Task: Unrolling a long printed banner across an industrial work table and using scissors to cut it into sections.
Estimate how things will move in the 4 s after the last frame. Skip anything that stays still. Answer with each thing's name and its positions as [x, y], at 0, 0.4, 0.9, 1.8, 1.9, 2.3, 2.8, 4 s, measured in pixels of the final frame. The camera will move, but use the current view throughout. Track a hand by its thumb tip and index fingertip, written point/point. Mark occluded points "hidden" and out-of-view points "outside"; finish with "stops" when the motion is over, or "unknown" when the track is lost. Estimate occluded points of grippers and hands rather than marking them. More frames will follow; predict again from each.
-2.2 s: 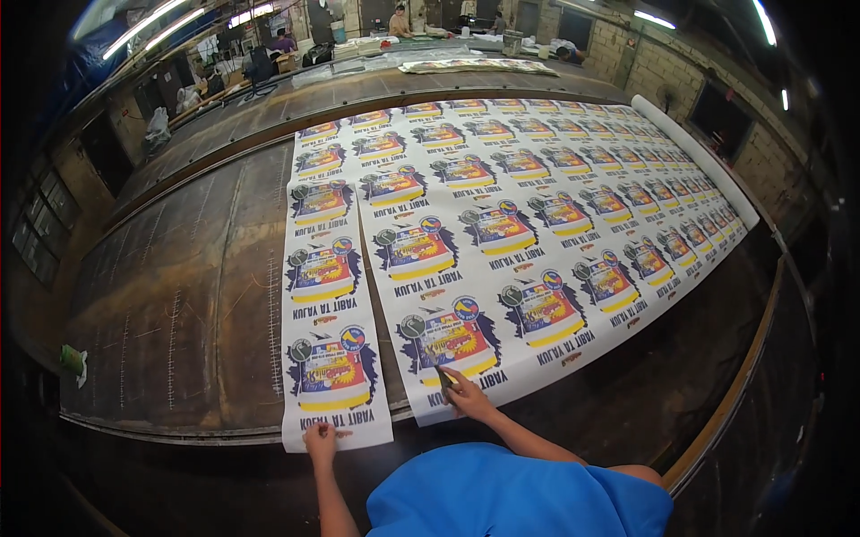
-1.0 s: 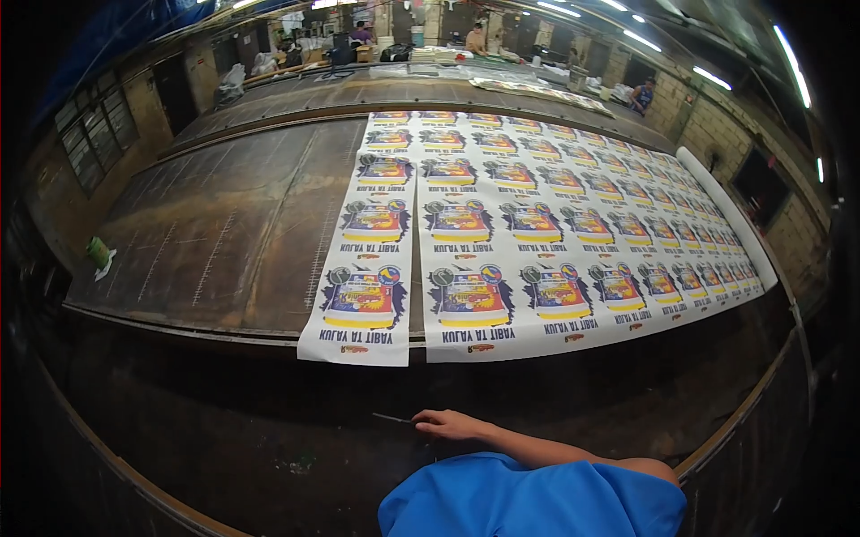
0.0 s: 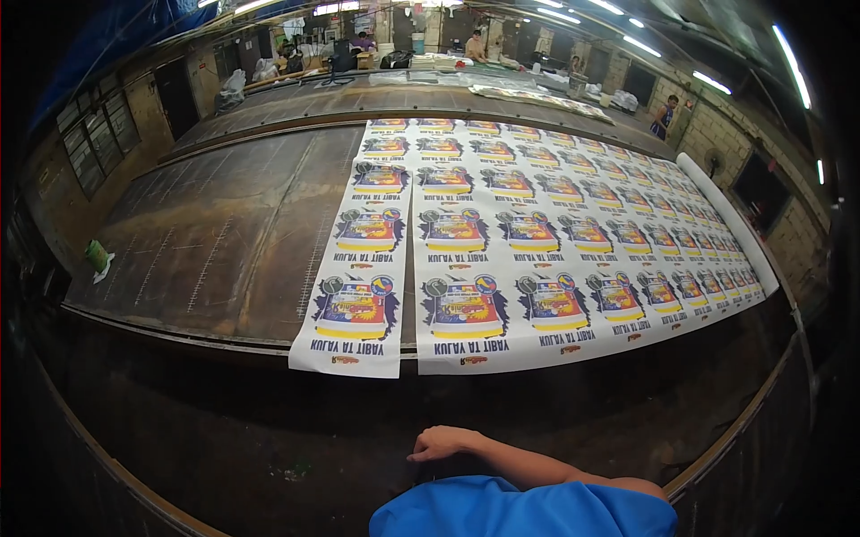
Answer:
right hand: [410, 460]/[423, 458] [412, 454]/[428, 452] [415, 438]/[429, 440] [414, 454]/[431, 458] [414, 458]/[432, 461] [411, 461]/[429, 464] [406, 472]/[415, 476] [403, 481]/[406, 479]

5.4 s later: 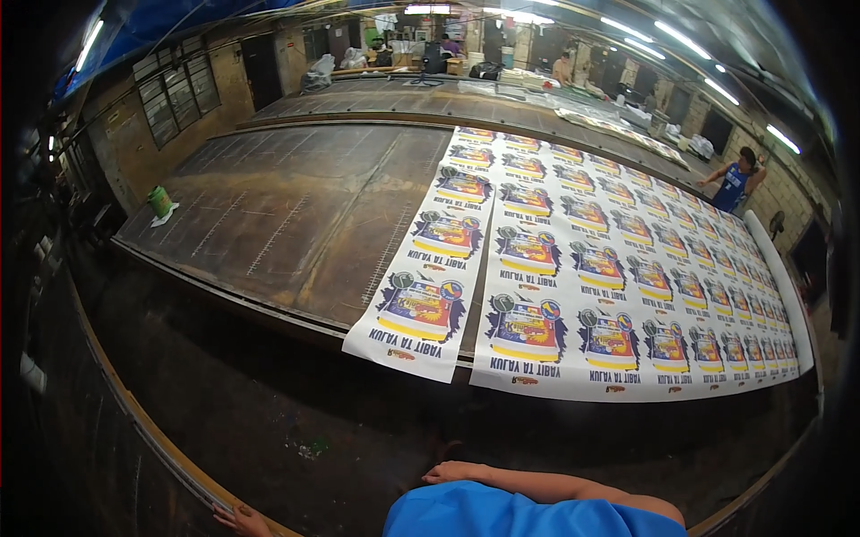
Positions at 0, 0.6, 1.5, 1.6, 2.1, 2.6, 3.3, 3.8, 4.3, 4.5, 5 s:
black-handled scissors: hidden hidden hidden hidden [386, 475] [386, 467] [399, 442] [427, 434] [508, 412] [518, 420] [526, 420]
left hand: [242, 514]/[241, 512] [242, 513]/[237, 513] [243, 512]/[237, 512] [243, 511]/[237, 511] [242, 518]/[240, 515] [243, 518]/[240, 516] [247, 501]/[236, 504] [427, 477]/[425, 467] [458, 429]/[456, 426] [480, 412]/[480, 411] [500, 391]/[501, 390]
right hand: [425, 482]/[426, 482] [404, 473]/[406, 470] [409, 482]/[406, 472] [408, 481]/[409, 474] [398, 472]/[402, 472] [398, 464]/[401, 461] [413, 453]/[401, 446] [436, 448]/[421, 445] [500, 426]/[493, 420] [509, 430]/[507, 423] [525, 431]/[517, 431]

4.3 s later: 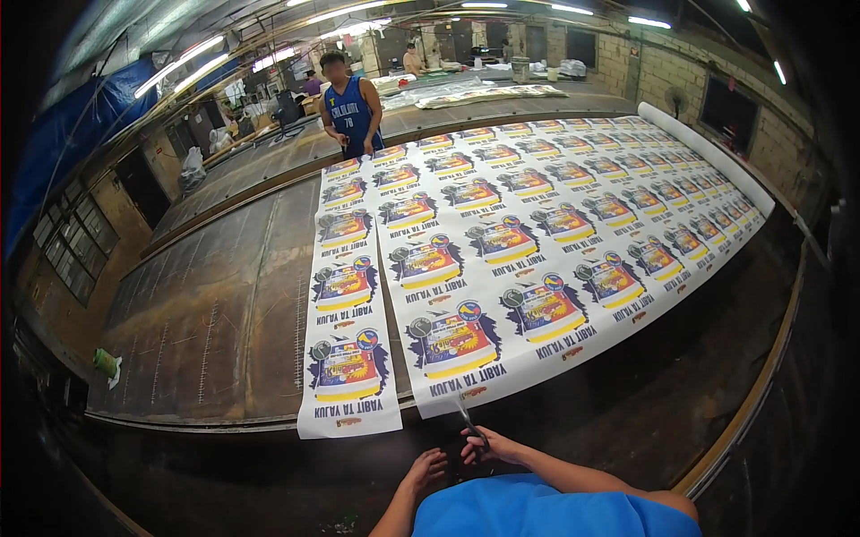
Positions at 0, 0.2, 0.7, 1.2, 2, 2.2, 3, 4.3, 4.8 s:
black-handled scissors: [472, 426] [486, 427] [493, 425] [520, 412] [519, 381] [522, 358] [473, 250] [544, 352] [571, 384]
left hand: [441, 455]/[441, 451] [452, 432]/[455, 428] [460, 405]/[463, 402] [454, 394]/[453, 390] [450, 403]/[451, 403] [448, 406]/[449, 409] [446, 411]/[437, 409] [498, 469]/[499, 465] [527, 410]/[529, 408]
right hand: [469, 443]/[463, 437] [481, 442]/[479, 434] [496, 437]/[491, 438] [523, 418]/[518, 429] [513, 377]/[512, 378] [503, 354]/[503, 354] [469, 247]/[473, 250] [539, 355]/[535, 355] [574, 398]/[566, 388]

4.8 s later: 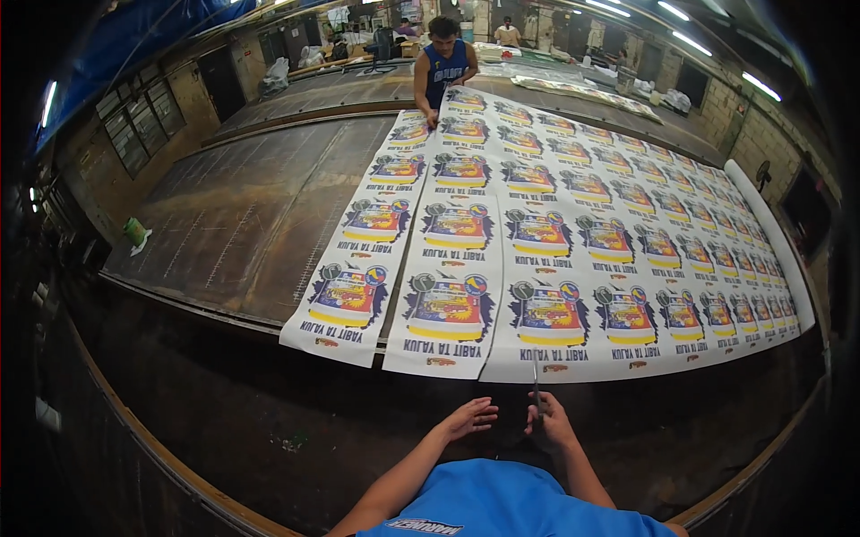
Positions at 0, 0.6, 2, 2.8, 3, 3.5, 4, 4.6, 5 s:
black-handled scissors: [536, 395] [603, 413] [577, 243] [593, 234] [632, 276] [685, 351] [679, 397] [674, 365] [659, 319]
printed banner strip: hidden [534, 233] [552, 219] [536, 225] [537, 234] stops
left hand: [488, 401]/[492, 401] [559, 375]/[562, 380] [553, 383]/[549, 385] [550, 395]/[544, 402] [556, 396]/[545, 390] [579, 390]/[575, 387] [637, 369]/[635, 374] [650, 369]/[646, 377] [655, 363]/[650, 369]
right hand: [532, 409]/[531, 397] [605, 415]/[594, 419] [573, 240]/[574, 235] [590, 232]/[586, 228] [631, 272]/[627, 269] [689, 355]/[682, 351] [682, 403]/[671, 404] [675, 368]/[669, 359] [658, 316]/[653, 309]

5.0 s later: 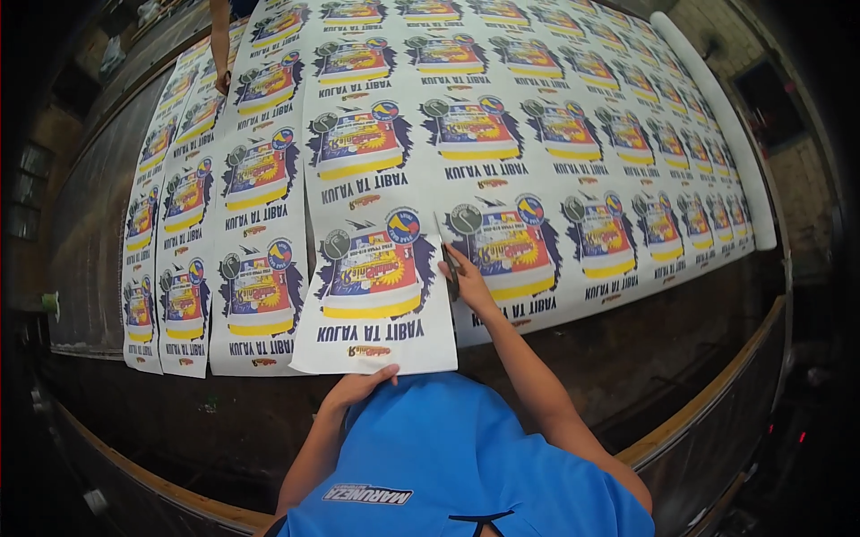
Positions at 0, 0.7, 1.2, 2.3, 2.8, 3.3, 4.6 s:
black-handled scissors: [449, 266] [450, 114] [420, 80] [584, 292] [598, 348] [584, 343] [556, 218]
printed banner strip: [357, 144] [386, 135] [364, 150] stops
printed banner strip: hidden hidden hidden hidden [528, 155] [572, 176] [523, 108]
left hand: [395, 367]/[394, 370] [343, 381]/[353, 378] [329, 373]/[336, 385] [557, 328]/[553, 334] [492, 321]/[487, 316] [497, 327]/[488, 323] [477, 343]/[471, 343]
right hand: [439, 266]/[443, 245] [431, 112]/[434, 104] [410, 80]/[417, 73] [581, 293]/[582, 277] [605, 359]/[591, 343] [591, 352]/[576, 342] [556, 224]/[554, 206]

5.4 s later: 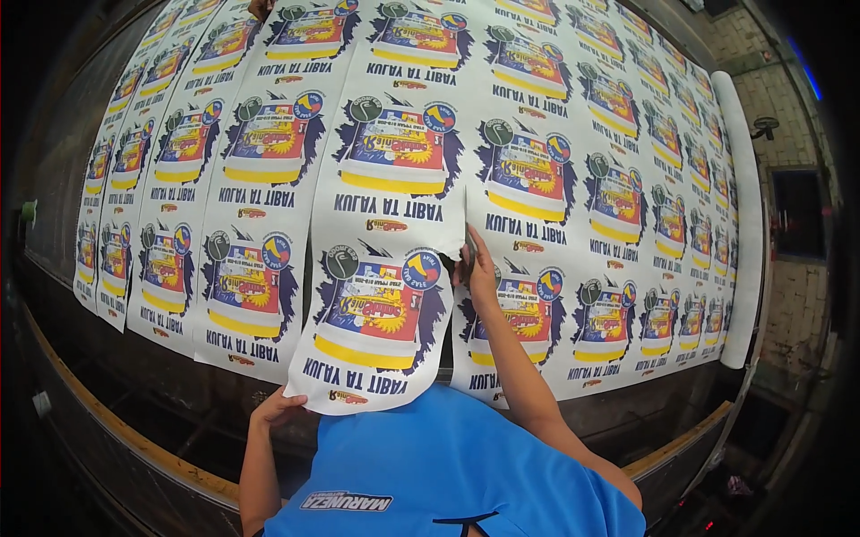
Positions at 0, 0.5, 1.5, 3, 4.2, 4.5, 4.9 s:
black-handled scissors: [468, 242] [468, 202] [487, 75] [550, 417] [564, 329] [576, 261] [584, 184]
printed banner strip: hidden hidden hidden [595, 278] [616, 241] [594, 202] [580, 176]
left hand: [306, 399]/[310, 382] [312, 403]/[318, 388] [321, 406]/[319, 398] [505, 409]/[521, 383] [539, 408]/[550, 392] [509, 395]/[507, 393] [486, 390]/[490, 392]
right hand: [466, 248]/[468, 228] [463, 209]/[473, 189] [488, 75]/[488, 66] [545, 430]/[545, 410] [563, 333]/[566, 313] [575, 268]/[574, 251] [585, 185]/[586, 171]

